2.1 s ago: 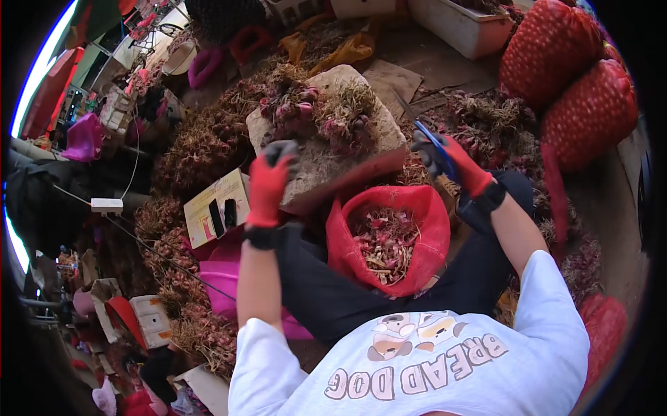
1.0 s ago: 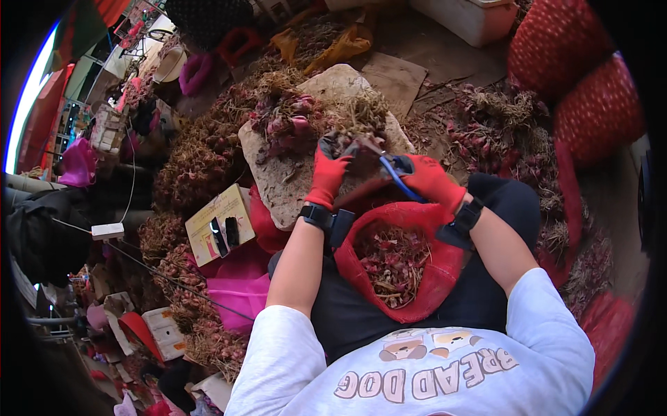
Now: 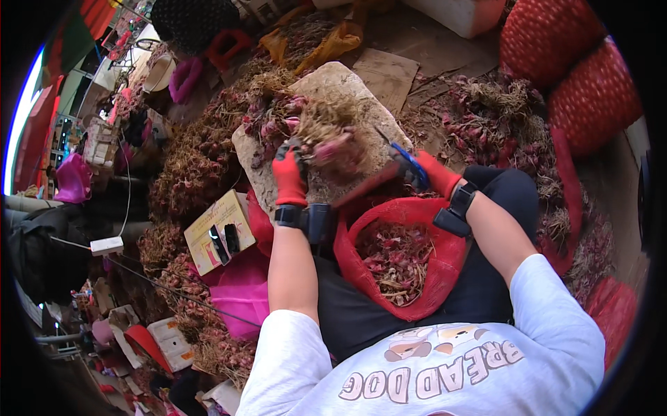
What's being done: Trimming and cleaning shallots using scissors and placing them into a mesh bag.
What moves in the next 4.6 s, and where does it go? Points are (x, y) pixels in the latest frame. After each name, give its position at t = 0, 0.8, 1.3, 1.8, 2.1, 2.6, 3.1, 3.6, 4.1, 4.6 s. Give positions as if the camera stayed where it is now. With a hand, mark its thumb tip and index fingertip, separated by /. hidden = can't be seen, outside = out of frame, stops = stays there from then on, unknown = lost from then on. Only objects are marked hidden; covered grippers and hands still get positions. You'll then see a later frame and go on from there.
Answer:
blue-handled scissors: (401, 153) (376, 159) (372, 168) (360, 173) (361, 175) (360, 166) (364, 173) (354, 166) (362, 171) (352, 171)
left hand: (301, 149)/(299, 143) (338, 174)/(314, 155) (310, 177)/(311, 157) (316, 178)/(309, 160) (316, 187)/(314, 162) (311, 170)/(308, 161) (312, 178)/(304, 156) (312, 177)/(308, 160) (315, 173)/(309, 156) (312, 186)/(305, 167)
right hand: (396, 155)/(398, 168) (380, 171)/(375, 177) (375, 175)/(373, 196) (369, 178)/(360, 188) (362, 180)/(357, 191) (367, 172)/(361, 186) (367, 177)/(371, 204) (359, 175)/(370, 192) (363, 176)/(371, 196) (353, 176)/(364, 189)

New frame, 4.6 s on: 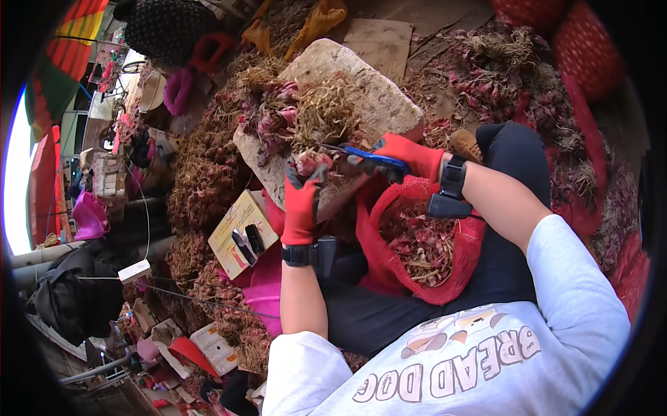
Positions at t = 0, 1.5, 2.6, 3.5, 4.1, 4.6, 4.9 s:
blue-handled scissors: (360, 154) (435, 186) (437, 202) (437, 200) (434, 212) (441, 242) (441, 237)
small shallot cluster: (311, 163) (404, 213) (416, 217) (402, 220) (398, 230) (386, 230) (397, 225)
left hand: (320, 177)/(308, 158) (400, 222)/(395, 205) (413, 218)/(417, 210) (394, 223)/(396, 211) (386, 231)/(397, 219) (377, 238)/(385, 227) (396, 240)/(398, 234)
right hand: (360, 159)/(376, 170) (419, 202)/(408, 201) (444, 217)/(434, 207) (437, 217)/(427, 213) (438, 232)/(436, 217) (448, 259)/(451, 241) (449, 250)/(455, 235)

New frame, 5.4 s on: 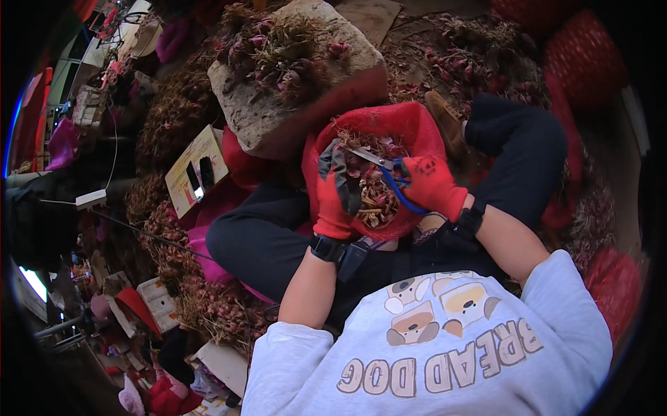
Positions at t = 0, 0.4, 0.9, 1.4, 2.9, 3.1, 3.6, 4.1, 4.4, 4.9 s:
blue-handled scissors: (388, 168) (388, 167) (390, 166) (389, 165) (398, 126) (389, 136) (396, 138) (404, 140) (417, 119) (419, 123)
small shallot cluster: (348, 147) (351, 154) (336, 151) (340, 153) (373, 156) (371, 157) (368, 159) (381, 153) (387, 144) (394, 148)
left hand: (340, 153)/(347, 149) (333, 158)/(343, 150) (319, 154)/(328, 135) (324, 153)/(331, 133) (365, 165)/(375, 160) (367, 162)/(370, 153) (344, 154)/(350, 145) (373, 161)/(374, 156) (373, 159)/(368, 148) (393, 174)/(391, 163)
right hand: (397, 185)/(405, 171) (390, 179)/(401, 172) (393, 183)/(401, 171) (401, 185)/(407, 165) (399, 146)/(385, 144) (389, 157)/(379, 150) (389, 162)/(382, 151) (395, 149)/(387, 139) (410, 135)/(398, 133) (412, 138)/(402, 139)

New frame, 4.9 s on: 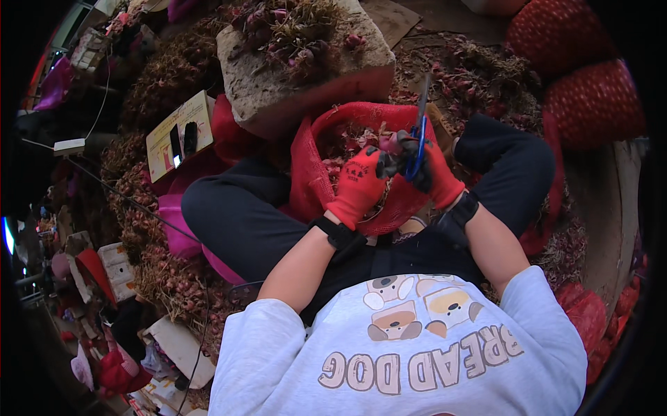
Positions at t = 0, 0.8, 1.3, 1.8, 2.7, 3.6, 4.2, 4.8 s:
blue-handled scissors: (420, 127) (426, 120) (385, 134) (379, 151) (405, 123) (397, 128) (399, 126) (402, 131)
small shallot cluster: (391, 146) (394, 137) (332, 127) (324, 123) (359, 125) (372, 136) (373, 143) (379, 149)
left hand: (385, 171)/(385, 160) (386, 159)/(384, 151) (327, 134)/(335, 123) (316, 125)/(321, 119) (346, 142)/(349, 123) (372, 147)/(372, 128) (373, 154)/(377, 142) (374, 169)/(379, 156)
right hand: (411, 139)/(400, 139) (413, 127)/(402, 129) (387, 156)/(397, 141) (388, 171)/(394, 155) (395, 145)/(386, 138) (392, 149)/(386, 140) (394, 142)/(383, 139) (388, 144)/(383, 140)

